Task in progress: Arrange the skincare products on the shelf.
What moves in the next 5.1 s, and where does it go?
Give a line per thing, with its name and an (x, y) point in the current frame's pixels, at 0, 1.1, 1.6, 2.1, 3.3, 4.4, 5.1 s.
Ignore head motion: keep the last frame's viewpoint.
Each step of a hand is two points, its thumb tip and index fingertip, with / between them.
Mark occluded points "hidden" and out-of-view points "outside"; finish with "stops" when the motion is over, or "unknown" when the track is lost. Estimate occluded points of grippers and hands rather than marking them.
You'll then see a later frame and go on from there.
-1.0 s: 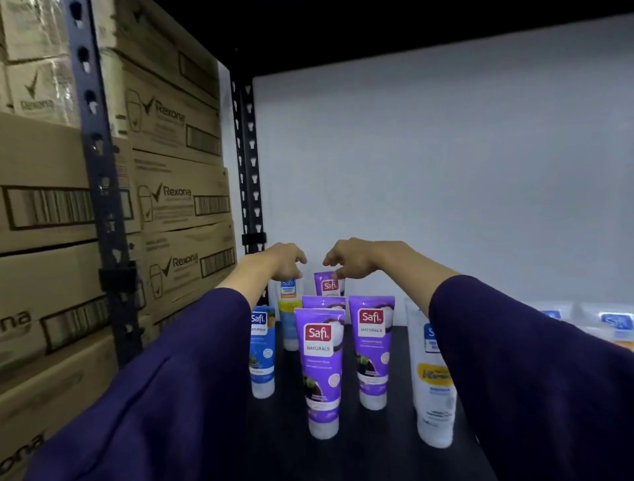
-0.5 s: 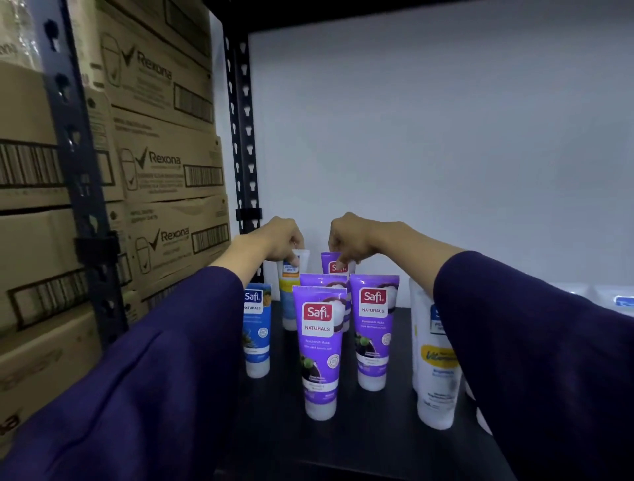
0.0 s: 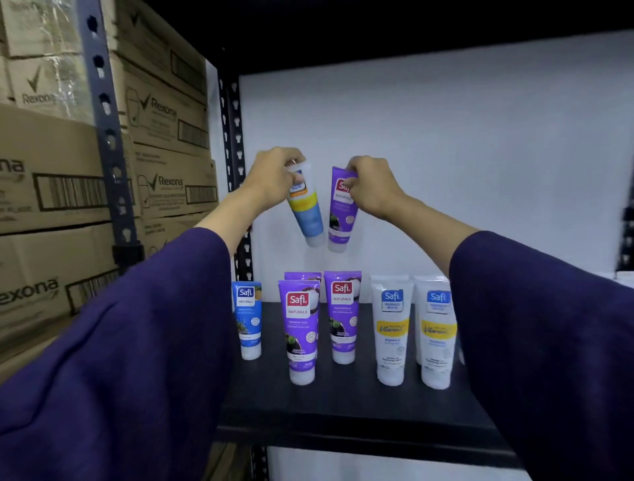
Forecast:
white, yellow and light blue Safi tube: (305, 205) (504, 362) (500, 357) (556, 355) (552, 337) stops
purple Safi Naturals tube: (343, 208) (551, 358) (549, 353) outside (542, 354) (341, 325) (343, 336)
small blue Safi Naturals tube: (248, 319) (248, 319) (248, 319) (248, 319) (248, 319) (248, 317) (276, 316)
left hand: (293, 177)/(303, 169) (502, 309)/(517, 292) (536, 389)/(491, 341) (587, 388)/(548, 352) (473, 401)/(471, 397) (267, 342)/(234, 328) (297, 357)/(270, 327)
right hand: (352, 179)/(350, 177) (563, 300)/(540, 292) (537, 368)/(560, 329) (627, 378)/outside (531, 393)/(553, 354) (331, 361)/(350, 334) (350, 346)/(358, 326)

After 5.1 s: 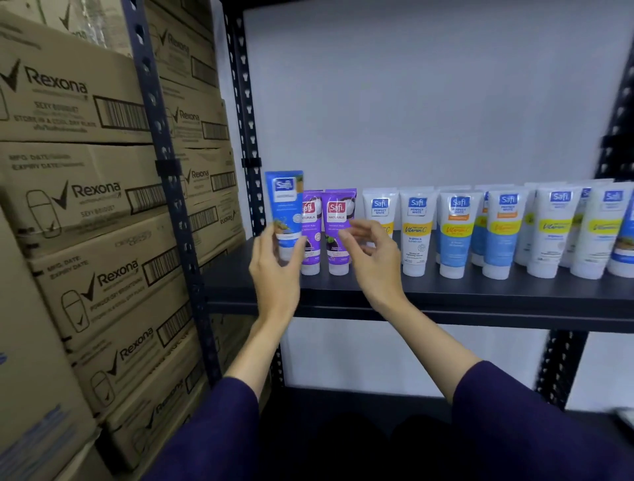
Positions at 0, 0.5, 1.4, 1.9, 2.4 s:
small blue Safi Naturals tube: (286, 213) (530, 220) outside outside outside
left hand: (303, 240)/(282, 220) (484, 249)/(481, 240) outside outside outside
right hand: (343, 231)/(350, 220) (528, 215)/(528, 206) outside outside outside

